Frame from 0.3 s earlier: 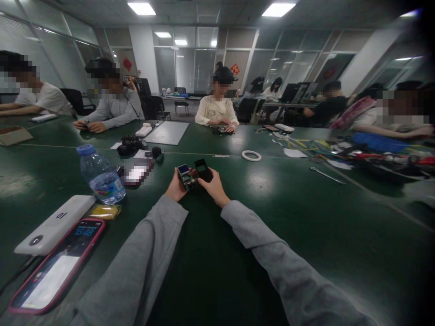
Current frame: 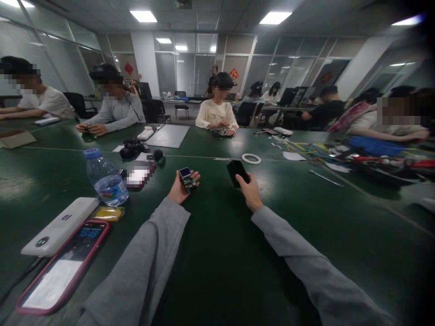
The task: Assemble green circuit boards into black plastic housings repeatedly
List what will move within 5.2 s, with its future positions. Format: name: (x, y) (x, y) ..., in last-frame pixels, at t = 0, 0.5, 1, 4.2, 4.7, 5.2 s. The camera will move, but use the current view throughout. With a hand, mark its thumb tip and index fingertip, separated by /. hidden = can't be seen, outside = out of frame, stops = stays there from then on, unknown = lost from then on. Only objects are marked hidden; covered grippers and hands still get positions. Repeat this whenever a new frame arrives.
black plastic housing: (238, 173) (281, 190) (397, 237) (397, 237) (281, 196) (236, 180)
left hand: (179, 170)/(192, 170) (179, 170)/(193, 170) (180, 170)/(192, 171) (188, 170)/(198, 170) stops

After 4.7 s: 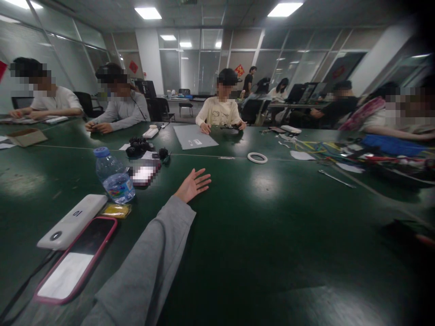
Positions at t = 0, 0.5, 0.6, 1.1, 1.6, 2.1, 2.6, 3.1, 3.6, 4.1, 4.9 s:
black plastic housing: (291, 197) (243, 179) (236, 177) (205, 179) (209, 177) (204, 177) (209, 176) (206, 182) (205, 179) (210, 176) (204, 177)
left hand: (195, 170)/(204, 169) (194, 170)/(199, 168) (196, 170)/(198, 167) (194, 171)/(196, 168) (201, 175)/(203, 176) (187, 169)/(191, 170) (185, 168)/(188, 169) (180, 168)/(186, 170) (184, 168)/(188, 169) (188, 169)/(191, 170) (197, 176)/(196, 172)

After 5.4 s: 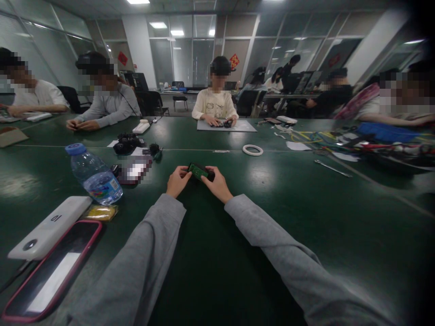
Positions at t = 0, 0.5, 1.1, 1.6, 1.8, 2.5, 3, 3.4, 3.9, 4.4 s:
black plastic housing: (200, 173) (194, 173) (192, 174) (196, 174) (196, 174) (195, 172) (196, 173) (196, 176) (205, 166) (212, 170)
green circuit board: (198, 171) hidden hidden hidden hidden hidden hidden hidden (200, 182) (203, 181)
left hand: (191, 173)/(188, 169) (186, 172)/(187, 167) (184, 170)/(187, 166) (189, 168)/(188, 164) (189, 169)/(188, 164) (189, 168)/(186, 168) (188, 168)/(187, 169) (188, 168)/(187, 170) (180, 165)/(185, 168) (196, 172)/(194, 169)
right hand: (203, 177)/(206, 168) (208, 181)/(197, 169) (191, 190)/(189, 175) (195, 182)/(200, 167) (196, 182)/(198, 168) (200, 176)/(201, 168) (199, 177)/(200, 169) (194, 186)/(199, 169) (206, 173)/(214, 156) (212, 174)/(217, 163)

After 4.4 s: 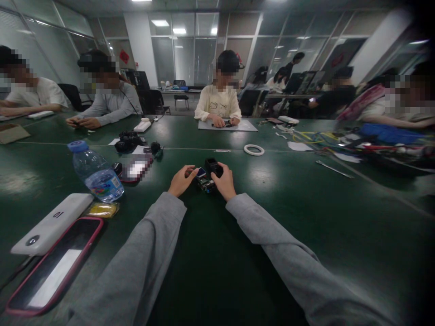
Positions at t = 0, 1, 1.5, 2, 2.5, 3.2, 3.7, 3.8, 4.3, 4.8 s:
black plastic housing: (213, 169) (206, 174) (206, 172) (205, 174) (206, 174) (206, 173) (206, 171) (207, 171) (207, 170) (203, 172)
green circuit board: (204, 180) (196, 176) (196, 175) (195, 176) (196, 175) stops
left hand: (197, 171)/(195, 167) (191, 167)/(190, 163) (192, 169)/(190, 163) (193, 168)/(189, 162) (203, 188)/(193, 162) (204, 187)/(190, 160) stops
right hand: (214, 173)/(219, 163) (212, 167)/(208, 168) (208, 171)/(205, 166) (207, 174)/(205, 168) (211, 173)/(205, 167) (210, 173)/(206, 168) (203, 176)/(207, 167) (207, 174)/(209, 166) (208, 173)/(210, 166) (208, 171)/(206, 169)

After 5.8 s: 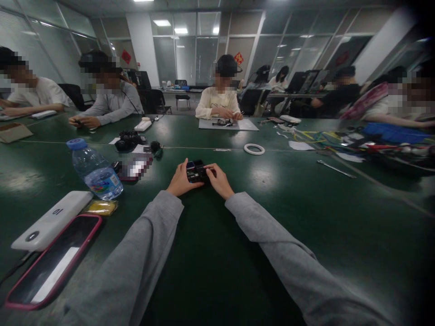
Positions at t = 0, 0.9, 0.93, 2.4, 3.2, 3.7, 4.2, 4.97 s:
right hand: (208, 170)/(204, 169) (206, 181)/(202, 172) (206, 181)/(202, 172) (206, 176)/(203, 173) (209, 170)/(207, 168) (207, 173)/(209, 165) (208, 172)/(209, 163) (210, 174)/(215, 164)

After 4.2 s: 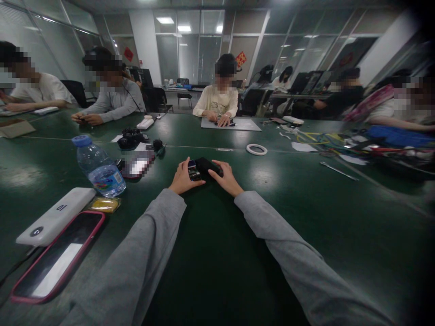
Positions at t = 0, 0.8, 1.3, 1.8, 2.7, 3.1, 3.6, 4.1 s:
black plastic housing: (208, 168) (212, 169) (281, 187) (429, 226) (410, 219) stops
left hand: (204, 183)/(190, 157) (203, 183)/(189, 157) (202, 183)/(189, 158) (202, 184)/(188, 157) (180, 160)/(182, 157) (178, 159)/(181, 158) (174, 157)/(180, 158) (173, 157)/(180, 158)

